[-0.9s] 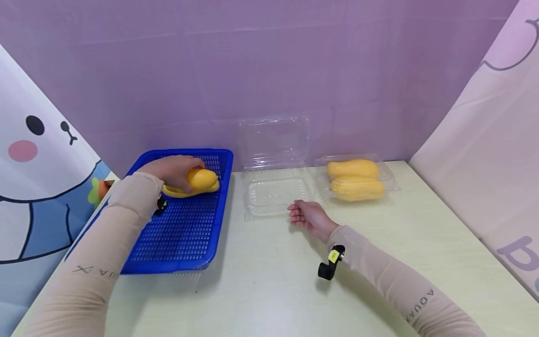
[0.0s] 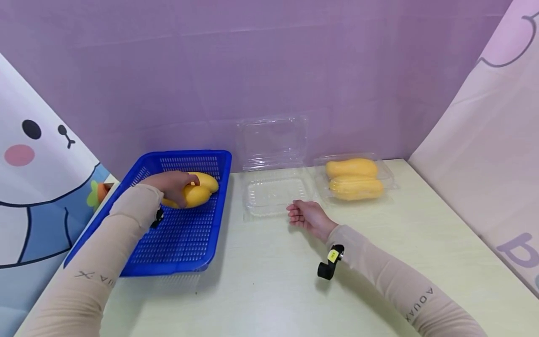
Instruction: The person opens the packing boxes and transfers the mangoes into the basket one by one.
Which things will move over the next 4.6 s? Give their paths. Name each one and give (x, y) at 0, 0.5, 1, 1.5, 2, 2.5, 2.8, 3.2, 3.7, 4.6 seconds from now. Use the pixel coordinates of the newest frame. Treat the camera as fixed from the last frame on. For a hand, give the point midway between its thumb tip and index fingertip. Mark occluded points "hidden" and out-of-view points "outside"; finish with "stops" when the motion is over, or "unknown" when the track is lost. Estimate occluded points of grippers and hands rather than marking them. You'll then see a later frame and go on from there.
small yellow-orange mango: (188, 196) (187, 202) (188, 203) (189, 205) stops
left hand: (188, 196) (189, 202) stops

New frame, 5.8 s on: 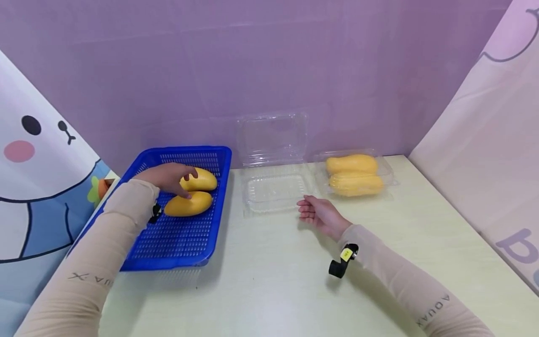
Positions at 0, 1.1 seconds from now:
left hand: (193, 190) (206, 175)
right hand: (300, 201) (325, 196)

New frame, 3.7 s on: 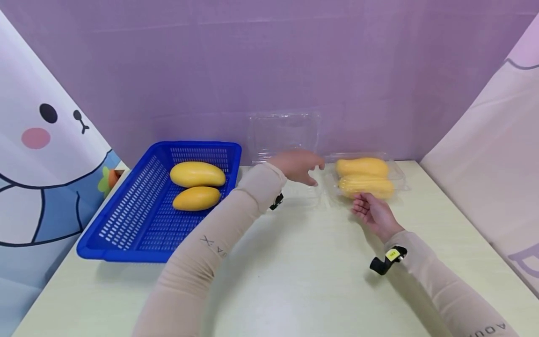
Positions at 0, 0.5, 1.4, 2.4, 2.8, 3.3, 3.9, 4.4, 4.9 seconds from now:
left hand: (318, 179) (328, 184) (346, 188) (359, 187) (358, 183) (357, 182) (357, 183) (360, 183) (362, 181)

